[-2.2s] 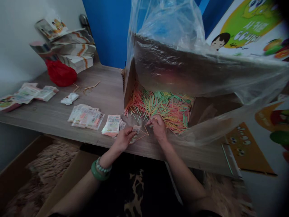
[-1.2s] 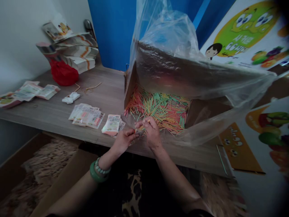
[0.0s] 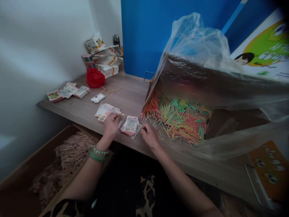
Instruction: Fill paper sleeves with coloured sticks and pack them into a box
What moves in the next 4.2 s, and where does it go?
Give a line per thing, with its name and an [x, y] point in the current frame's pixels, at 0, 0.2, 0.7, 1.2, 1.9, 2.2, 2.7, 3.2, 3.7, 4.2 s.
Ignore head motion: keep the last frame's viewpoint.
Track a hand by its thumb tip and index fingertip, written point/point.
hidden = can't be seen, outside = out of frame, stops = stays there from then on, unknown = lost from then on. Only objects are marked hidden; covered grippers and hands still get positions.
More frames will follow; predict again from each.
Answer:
small printed sleeve: [131, 124] [131, 124] [132, 124] [142, 134] [143, 140] [135, 145] [137, 142] [140, 138] [157, 149] [159, 150]
few loose coloured sticks: [160, 135] [160, 135] [160, 135] [160, 135] [151, 134] [150, 138] [147, 152] hidden hidden hidden
left hand: [121, 117]/[123, 119] [116, 116]/[115, 112] [127, 124]/[127, 122] [146, 134]/[145, 135] [143, 142]/[142, 144] [136, 146]/[137, 147] [140, 143]/[140, 141] [144, 139]/[144, 138] [158, 146]/[161, 146] [160, 147]/[162, 146]
right hand: [139, 129]/[139, 130] [131, 126]/[135, 122] [140, 126]/[140, 127] [147, 141]/[147, 136] [152, 141]/[148, 140] [150, 142]/[150, 137] [146, 155]/[145, 154] [164, 141]/[162, 142] [171, 131]/[171, 130] [178, 130]/[176, 129]

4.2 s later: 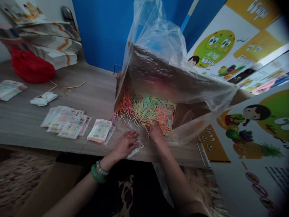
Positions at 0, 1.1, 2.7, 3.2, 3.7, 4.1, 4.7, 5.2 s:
small printed sleeve: [136, 149] [135, 149] [138, 152] [134, 144] [140, 132] [136, 134] [127, 133] [129, 134]
left hand: [137, 146]/[138, 145] [136, 144]/[136, 147] [139, 150]/[140, 150] [137, 141]/[138, 138] [144, 130]/[144, 127] [140, 133]/[140, 131] [131, 132]/[131, 130] [133, 131]/[133, 131]

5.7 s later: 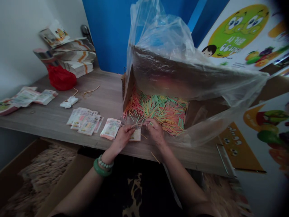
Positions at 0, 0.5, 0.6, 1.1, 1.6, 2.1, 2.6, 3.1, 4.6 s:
small printed sleeve: [135, 133] [136, 134] [135, 134] [137, 139] [136, 141] [135, 139] [133, 134] [95, 127] [86, 122]
bunch of coloured sticks: [148, 124] [148, 126] [150, 126] [141, 126] [139, 129] [137, 131] [134, 134] hidden hidden
left hand: [137, 129]/[139, 130] [138, 131]/[133, 136] [136, 131]/[131, 136] [139, 135]/[135, 139] [139, 137]/[134, 141] [140, 135]/[137, 140] [134, 129]/[138, 129] [101, 121]/[103, 125] [129, 130]/[131, 129]
right hand: [146, 124]/[144, 123] [147, 125]/[146, 126] [150, 121]/[150, 122] [144, 117]/[144, 120] [144, 119]/[143, 122] [138, 125]/[138, 130] [142, 129]/[142, 131] [147, 145]/[145, 147] [166, 128]/[164, 124]

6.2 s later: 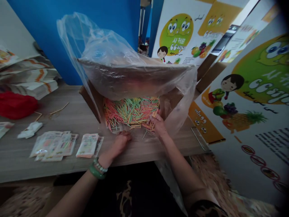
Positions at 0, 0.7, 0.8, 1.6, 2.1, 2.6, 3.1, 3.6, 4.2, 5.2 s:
small printed sleeve: [88, 145] [88, 145] [88, 145] [88, 145] [90, 141] [80, 140] [111, 140] [116, 142] [113, 141] [108, 139]
bunch of coloured sticks: hidden hidden hidden hidden hidden hidden [133, 127] [136, 125] [119, 126] [114, 135]
left hand: [127, 140]/[130, 143] [127, 143]/[130, 146] [127, 142]/[130, 145] [124, 128]/[126, 123] [90, 142]/[83, 143] [80, 139]/[82, 140] [114, 135]/[115, 137] [118, 137]/[115, 143] [116, 139]/[114, 142] [113, 132]/[117, 132]
right hand: [150, 117]/[149, 118] [140, 122]/[139, 123] [138, 122]/[137, 123] [129, 128]/[127, 129] [125, 133]/[124, 133] [127, 130]/[126, 129] [136, 126]/[134, 127] [137, 119]/[136, 119] [122, 118]/[123, 121] [117, 131]/[115, 126]

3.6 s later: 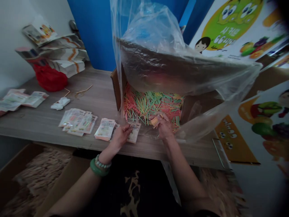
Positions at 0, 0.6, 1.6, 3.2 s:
small printed sleeve: [133, 133] [132, 132] [130, 129] [75, 126]
small printed sleeve: [105, 128] [105, 128] [105, 128] [115, 136]
bunch of coloured sticks: [154, 121] [142, 118] [133, 126] hidden
left hand: [134, 128]/[130, 133] [134, 130]/[131, 133] [132, 123]/[135, 123] [120, 133]/[119, 132]
right hand: [157, 115]/[156, 115] [147, 111]/[145, 114] [137, 123]/[135, 117] [118, 137]/[118, 132]

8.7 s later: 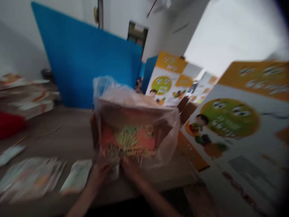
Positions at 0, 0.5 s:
left hand: [120, 154]/[119, 156] [121, 166]/[115, 174]
right hand: [120, 160]/[117, 164] [132, 148]/[131, 149]

